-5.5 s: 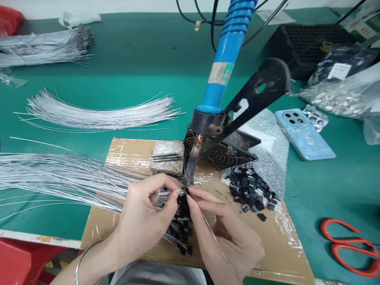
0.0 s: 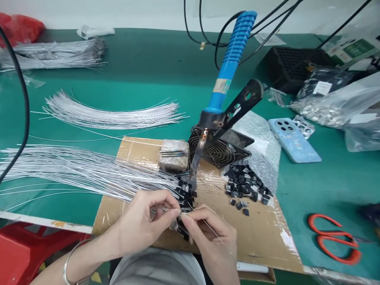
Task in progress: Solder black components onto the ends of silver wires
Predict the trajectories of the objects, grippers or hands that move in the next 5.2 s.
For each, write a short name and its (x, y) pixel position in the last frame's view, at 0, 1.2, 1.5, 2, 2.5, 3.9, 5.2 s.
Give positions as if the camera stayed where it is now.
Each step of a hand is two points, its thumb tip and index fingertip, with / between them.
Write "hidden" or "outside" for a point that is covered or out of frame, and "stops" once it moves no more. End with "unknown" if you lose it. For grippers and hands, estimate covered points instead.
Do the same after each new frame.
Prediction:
thin solder wire: (218, 237) (220, 230) stops
left hand: (181, 210)/(176, 220) (180, 205)/(174, 217) (180, 207)/(174, 219) (176, 206)/(175, 217) (177, 204)/(176, 217) (176, 200)/(177, 212) (177, 203)/(178, 216)
right hand: (184, 214)/(183, 230) (189, 211)/(184, 212) (191, 211)/(186, 218) (191, 210)/(185, 213) (192, 208)/(186, 214) (188, 205)/(183, 205) (193, 209)/(186, 210)

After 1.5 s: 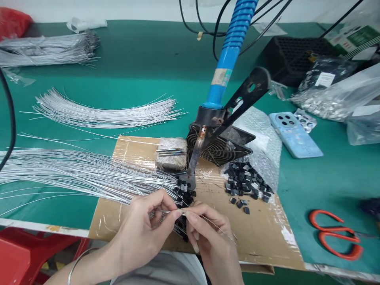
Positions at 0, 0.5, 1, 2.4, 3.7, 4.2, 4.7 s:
thin solder wire: (221, 230) (221, 230) (222, 231) (220, 232) (220, 231) (307, 269) (282, 254)
left hand: (178, 208)/(172, 221) (174, 207)/(173, 219) (175, 206)/(174, 219) (175, 202)/(175, 214) (176, 205)/(176, 218) (176, 198)/(178, 201) (178, 199)/(179, 205)
right hand: (189, 213)/(185, 221) (190, 212)/(184, 215) (191, 210)/(185, 216) (187, 207)/(182, 207) (191, 210)/(185, 211) (265, 215)/(253, 205) (247, 206)/(250, 207)

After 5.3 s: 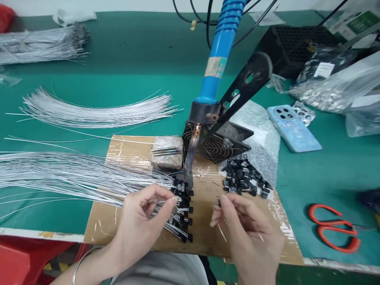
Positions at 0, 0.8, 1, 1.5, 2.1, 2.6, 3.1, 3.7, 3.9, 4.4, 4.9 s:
thin solder wire: (260, 237) (226, 240) (225, 239) (222, 236) (219, 231) (221, 220) (223, 217) (224, 218) (223, 219) stops
small bunch of silver wires: (107, 188) (111, 190) (111, 190) (112, 189) (112, 182) (113, 176) (114, 175) (113, 175) stops
small black component: (220, 203) (184, 204) (183, 204) (183, 202) (181, 188) (180, 178) stops
left hand: (172, 198)/(172, 208) (177, 204)/(178, 213) (177, 204)/(178, 214) (179, 201)/(179, 212) (179, 189)/(179, 196) (179, 182)/(180, 188) (179, 180)/(181, 185) stops
right hand: (222, 198)/(222, 200) (189, 201)/(184, 203) (188, 201)/(185, 205) (203, 204)/(188, 194) (205, 202)/(204, 217) (200, 194)/(204, 209) (202, 191)/(204, 205) (202, 190)/(205, 206) (201, 192)/(204, 208) stops

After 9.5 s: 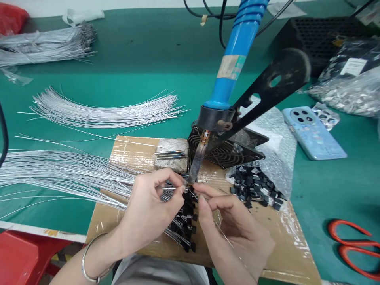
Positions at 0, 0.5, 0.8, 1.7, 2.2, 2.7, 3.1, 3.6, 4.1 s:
right hand: (200, 202)/(204, 216) (199, 201)/(202, 213) (198, 201)/(202, 213) (197, 200)/(199, 212) (197, 200)/(199, 211) stops

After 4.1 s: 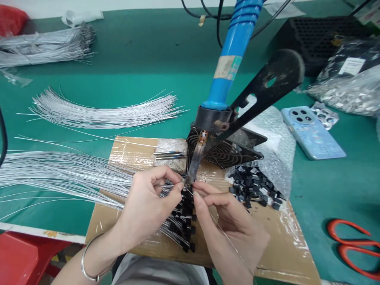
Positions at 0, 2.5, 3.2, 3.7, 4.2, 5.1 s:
thin solder wire: (226, 237) hidden (222, 245) (216, 241) (227, 239) (224, 241)
small bunch of silver wires: hidden (96, 175) (117, 199) (114, 198) (113, 193) (113, 194)
left hand: (181, 185)/(180, 190) (133, 196)/(125, 199) (164, 221)/(173, 210) (186, 227)/(176, 233) (181, 210)/(177, 219) (182, 208)/(176, 217)

